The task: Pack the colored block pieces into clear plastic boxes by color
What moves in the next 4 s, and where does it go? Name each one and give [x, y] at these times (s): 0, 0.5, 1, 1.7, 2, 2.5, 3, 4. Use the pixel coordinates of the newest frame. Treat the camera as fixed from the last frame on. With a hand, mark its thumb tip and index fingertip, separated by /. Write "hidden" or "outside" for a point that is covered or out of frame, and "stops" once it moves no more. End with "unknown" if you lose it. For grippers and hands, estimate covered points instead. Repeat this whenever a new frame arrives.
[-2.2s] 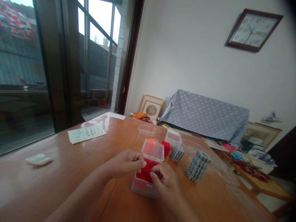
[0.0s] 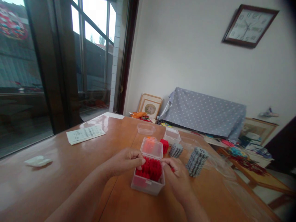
flat red block piece: hidden [169, 168] [165, 166] [156, 162] [149, 165] [145, 169] [145, 171] [147, 171]
left hand: [145, 161]/[142, 169] [142, 153]/[140, 161] [142, 153]/[140, 161] [141, 153]/[140, 160] [142, 153]/[140, 160] [142, 157]/[141, 163] [143, 159]/[141, 165] [141, 161]/[140, 167]
right hand: [164, 164]/[160, 165] [173, 164]/[175, 163] unknown

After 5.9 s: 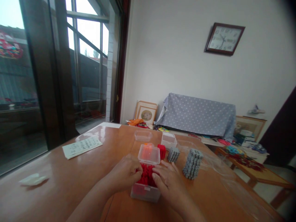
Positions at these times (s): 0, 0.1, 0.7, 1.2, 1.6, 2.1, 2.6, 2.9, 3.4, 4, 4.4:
left hand: [140, 173]/[141, 180] [140, 173]/[141, 179] [137, 152]/[138, 157] [135, 149]/[139, 153] [136, 149]/[139, 154] [134, 149]/[139, 151] [133, 148]/[139, 153] [134, 150]/[138, 156] [141, 165]/[140, 163] [145, 173]/[145, 161] [147, 175]/[146, 163]
right hand: [155, 175]/[150, 172] [155, 175]/[151, 172] [166, 161]/[164, 158] [166, 160]/[163, 156] [166, 160]/[163, 156] [166, 160]/[162, 157] [168, 158]/[161, 158] [168, 158]/[161, 159] [161, 167]/[160, 165] [154, 175]/[155, 162] [153, 184]/[154, 162]

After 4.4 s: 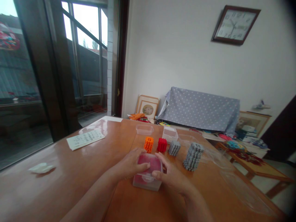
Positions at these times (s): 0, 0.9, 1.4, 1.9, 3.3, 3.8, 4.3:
left hand: [148, 166]/[147, 155] [150, 166]/[148, 156] [152, 167]/[148, 158] [153, 167]/[148, 157] [144, 185]/[148, 156] [144, 182]/[149, 157] [140, 186]/[144, 150]
right hand: [154, 174]/[155, 154] [155, 181]/[158, 154] [153, 182]/[156, 154] [152, 181]/[156, 155] [153, 181]/[155, 156] [153, 181]/[155, 156] [158, 182]/[154, 158]

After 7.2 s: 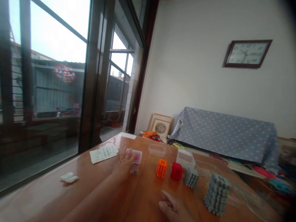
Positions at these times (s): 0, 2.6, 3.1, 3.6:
shallow clear plastic tub: [158, 150] [157, 146] [158, 137] [172, 173]
left hand: [130, 172]/[135, 155] [159, 155]/[158, 151] [160, 149]/[159, 147] [162, 183]/[163, 188]
right hand: [159, 204]/[158, 192] [160, 209]/[160, 191] [163, 208]/[162, 193] [193, 181]/[187, 183]

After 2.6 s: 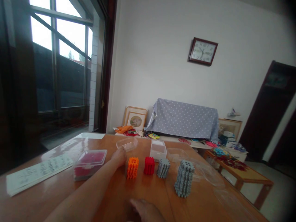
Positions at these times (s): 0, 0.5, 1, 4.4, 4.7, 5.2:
shallow clear plastic tub: [127, 145] [126, 135] [137, 181] [150, 191] [145, 186] [145, 190]
stack of orange block pieces: [132, 168] [132, 168] [132, 168] [126, 193] [125, 205] [124, 207]
left hand: [130, 154]/[129, 150] [128, 149]/[128, 147] [119, 208]/[122, 211] [122, 217]/[124, 184] outside/[123, 197] outside/[121, 203]
right hand: outside/[128, 202] outside/[128, 207] [163, 180]/[157, 182] [165, 204]/[161, 201] [156, 199]/[152, 194] [159, 201]/[155, 200]

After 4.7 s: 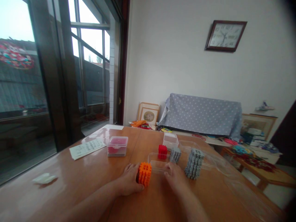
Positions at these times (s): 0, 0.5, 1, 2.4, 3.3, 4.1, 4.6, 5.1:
shallow clear plastic tub: [159, 163] [160, 166] [162, 171] [148, 161] [148, 164] [151, 164] stops
stack of orange block pieces: [144, 175] [144, 176] [140, 171] [150, 182] [155, 187] stops
left hand: [142, 188]/[142, 169] [142, 189]/[142, 172] [138, 183]/[138, 167] [146, 196]/[148, 179] [151, 205]/[154, 182] [140, 156]/[141, 155] stops
right hand: [168, 174]/[165, 170] [171, 175]/[168, 174] [174, 180]/[173, 180] [160, 167]/[156, 165] [163, 168]/[159, 168] [168, 163]/[165, 161] unknown

